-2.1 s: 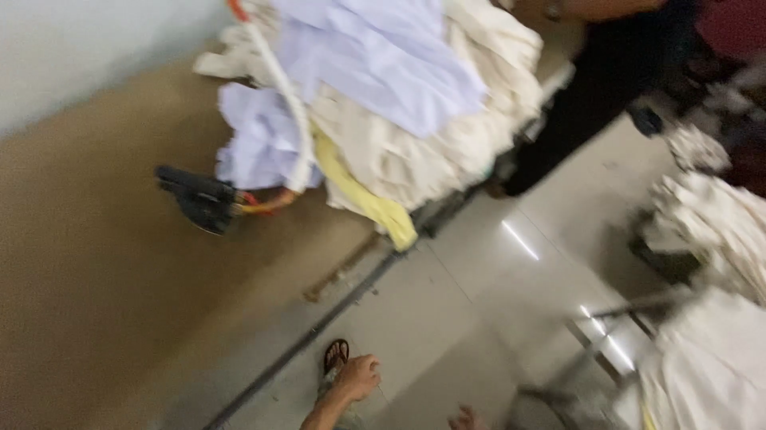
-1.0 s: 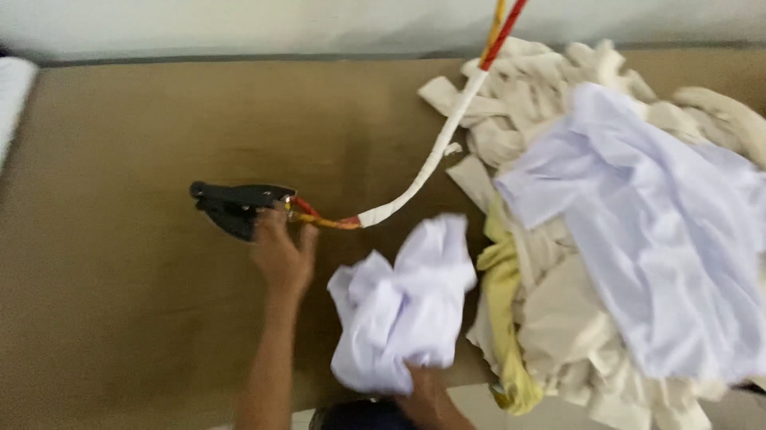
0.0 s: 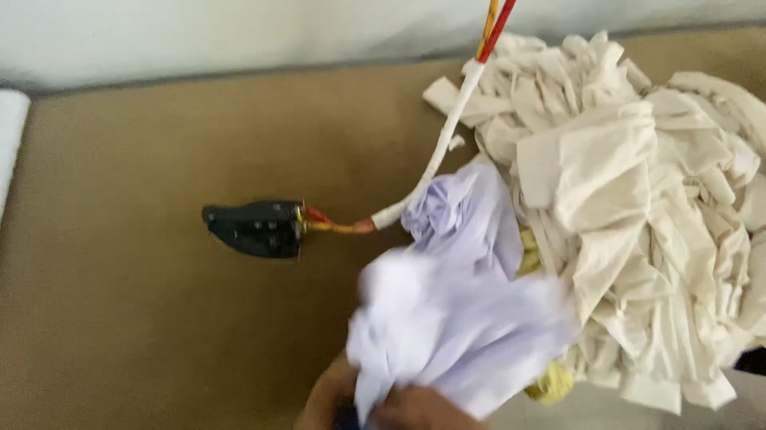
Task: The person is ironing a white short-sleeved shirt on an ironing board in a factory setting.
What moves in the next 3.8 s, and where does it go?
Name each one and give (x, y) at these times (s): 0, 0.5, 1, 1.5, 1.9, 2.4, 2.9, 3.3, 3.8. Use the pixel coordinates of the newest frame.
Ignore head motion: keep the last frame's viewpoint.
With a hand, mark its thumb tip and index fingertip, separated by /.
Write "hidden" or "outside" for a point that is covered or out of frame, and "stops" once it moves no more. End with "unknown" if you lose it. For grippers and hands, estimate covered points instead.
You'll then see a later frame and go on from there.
white short-sleeved shirt: (449, 334) (297, 352) (292, 365) (294, 394) (307, 378) (315, 392) (326, 377) (320, 379) (316, 381)
left hand: (363, 329)/(348, 299) (177, 391)/(146, 406) (266, 346)/(249, 332) (255, 382)/(240, 336) (272, 365)/(280, 335) (257, 348)/(298, 347) (283, 373)/(287, 365) (283, 383)/(278, 373) (316, 385)/(302, 385)
right hand: (373, 391)/(362, 384) (387, 314)/(396, 310) (280, 328)/(290, 298) (321, 373)/(314, 356) (385, 361)/(372, 345) (375, 324)/(344, 327) (348, 392)/(350, 369) (342, 423)/(338, 397) (356, 380)/(374, 374)

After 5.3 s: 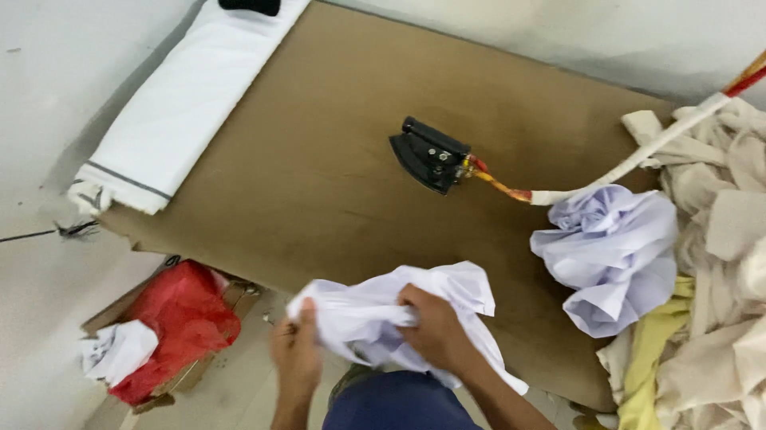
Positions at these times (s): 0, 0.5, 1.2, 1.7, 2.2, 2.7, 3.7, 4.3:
black steam iron: (430, 155) (430, 155) (430, 155) (430, 155) (430, 155) (416, 147) (374, 199) (415, 243)
white short-sleeved shirt: (401, 320) (298, 324) (341, 236) (345, 225) (353, 231) (346, 221) (327, 229) (338, 238)
left hand: (308, 301)/(324, 313) (238, 242)/(233, 271) (350, 189)/(344, 206) (346, 176)/(341, 188) (348, 180)/(341, 194) (350, 174)/(342, 191) (325, 185)/(319, 180) (273, 241)/(259, 233)
right hand: (398, 324)/(405, 313) (418, 325)/(419, 322) (432, 245)/(441, 239) (427, 236)/(453, 226) (433, 218)/(446, 229) (400, 119)/(420, 119) (347, 171)/(369, 174) (386, 221)/(411, 224)

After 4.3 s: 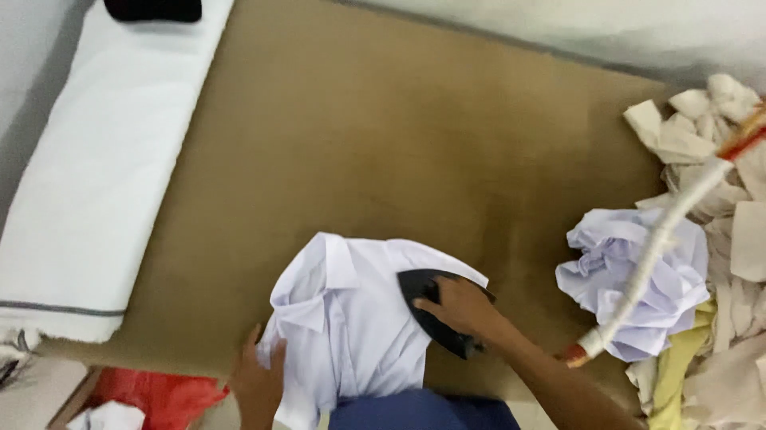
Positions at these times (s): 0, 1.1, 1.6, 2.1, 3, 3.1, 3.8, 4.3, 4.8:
black steam iron: (443, 309) (484, 185) (484, 185) (484, 185) (484, 185) (476, 188) (422, 242) (398, 270) (313, 302)
white short-sleeved shirt: (359, 325) (425, 353) outside (466, 330) (463, 315) (463, 315) (443, 339) (455, 343) (461, 328)
left hand: (281, 341)/(257, 328) (398, 367)/(395, 349) outside/(442, 412) (346, 291)/(342, 268) (361, 251)/(346, 240) (321, 285)/(307, 278) (341, 330)/(322, 308) (343, 342)/(307, 313) (342, 378)/(311, 362)
right hand: (415, 302)/(437, 293) (473, 323)/(474, 326) unknown

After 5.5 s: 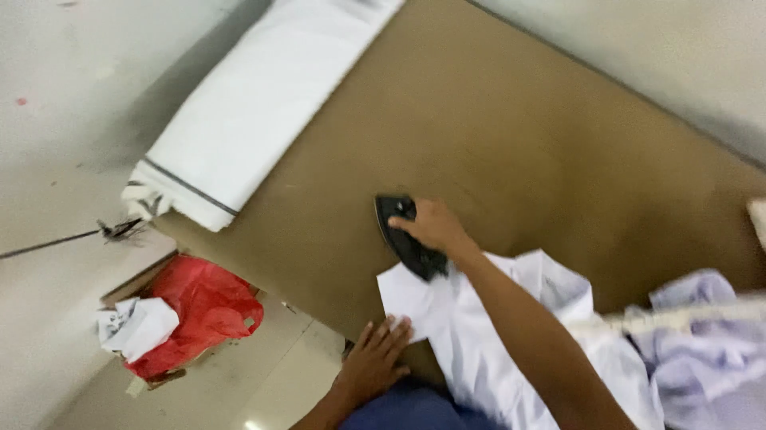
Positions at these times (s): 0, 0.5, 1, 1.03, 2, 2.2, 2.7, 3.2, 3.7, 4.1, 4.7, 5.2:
black steam iron: (410, 236) (496, 331) (481, 218) (480, 211) (506, 163) stops
white short-sleeved shirt: (521, 346) (521, 346) (521, 346) (521, 346) (506, 364) outside (474, 304) (456, 297) (455, 295) (437, 305) (460, 298) (476, 259)
left hand: (411, 370)/(412, 330) (480, 265)/(467, 246) (450, 251)/(441, 244) (450, 253)/(438, 246) (388, 304)/(383, 301) (306, 359)/(309, 352) (403, 176)/(386, 153) (373, 315)/(369, 305) (352, 329)/(336, 317) (335, 332)/(321, 340) (461, 235)/(459, 221) (463, 217)/(453, 198)
right hand: (396, 220)/(410, 214) (494, 306)/(504, 308) (486, 190)/(487, 201) (483, 183)/(486, 193) outside outside (618, 293)/(637, 288) (499, 378)/(505, 393) (506, 397)/(505, 396) (498, 424)/outside (497, 246)/(492, 226) (504, 211)/(508, 197)

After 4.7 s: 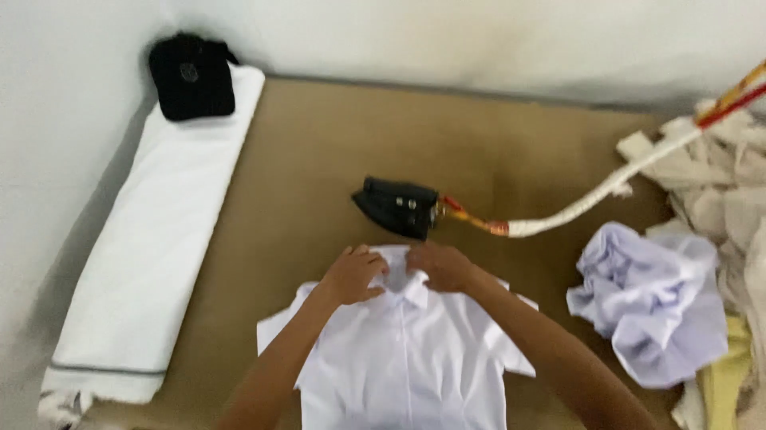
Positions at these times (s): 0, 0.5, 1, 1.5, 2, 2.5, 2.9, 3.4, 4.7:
black steam iron: (399, 207) (399, 207) (400, 190) (401, 238) (401, 230) (412, 348) (423, 375) (570, 346) (585, 341)
white short-sleeved shirt: (401, 352) (398, 310) (391, 329) (391, 329) (391, 329) (391, 336) (400, 344) (400, 353) (390, 277)
left hand: (384, 288)/(378, 275) (376, 273)/(366, 255) (364, 285)/(355, 265) (380, 280)/(350, 248) (391, 297)/(388, 274) (398, 284)/(388, 286) (396, 286)/(389, 286) (332, 289)/(318, 277) (487, 246)/(479, 246)
right hand: (422, 281)/(408, 266) (408, 251)/(408, 236) (390, 192)/(398, 188) (371, 229)/(392, 225) (384, 222)/(401, 216) (388, 322)/(407, 320) (398, 361)/(416, 354) (565, 306)/(598, 303) (487, 385)/(491, 369)

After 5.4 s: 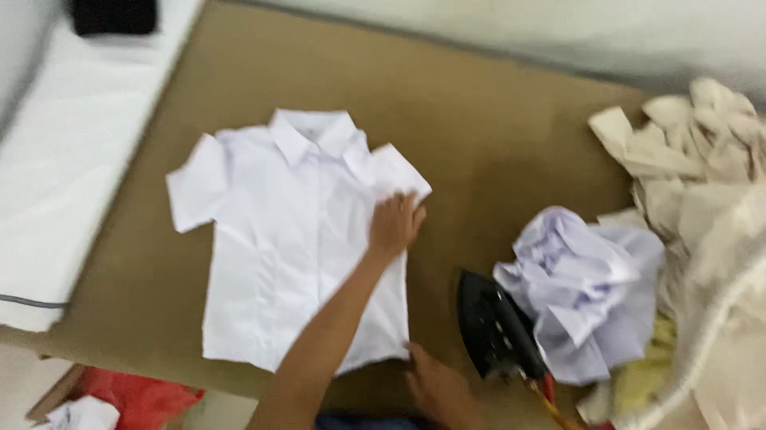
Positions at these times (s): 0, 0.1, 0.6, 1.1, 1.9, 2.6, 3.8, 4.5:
black steam iron: (497, 327) (497, 327) (399, 275) (403, 343) (357, 372) (451, 340) (235, 349) (211, 333)
white short-sleeved shirt: (309, 245) (309, 245) (309, 245) (309, 245) (309, 245) (303, 248) (227, 252) (227, 252)
left hand: (419, 212)/(412, 200) (406, 252)/(399, 233) (398, 363)/(395, 328) (342, 366)/(334, 327) (287, 356)/(279, 368) (288, 349)/(291, 344) (184, 346)/(175, 342) (168, 231)/(177, 218)
right hand: (414, 366)/(413, 341) (448, 349)/(451, 324) (378, 241)/(402, 235) (374, 316)/(392, 308) (310, 403)/(327, 382) (424, 328)/(438, 318) (179, 375)/(205, 353) (164, 313)/(194, 302)

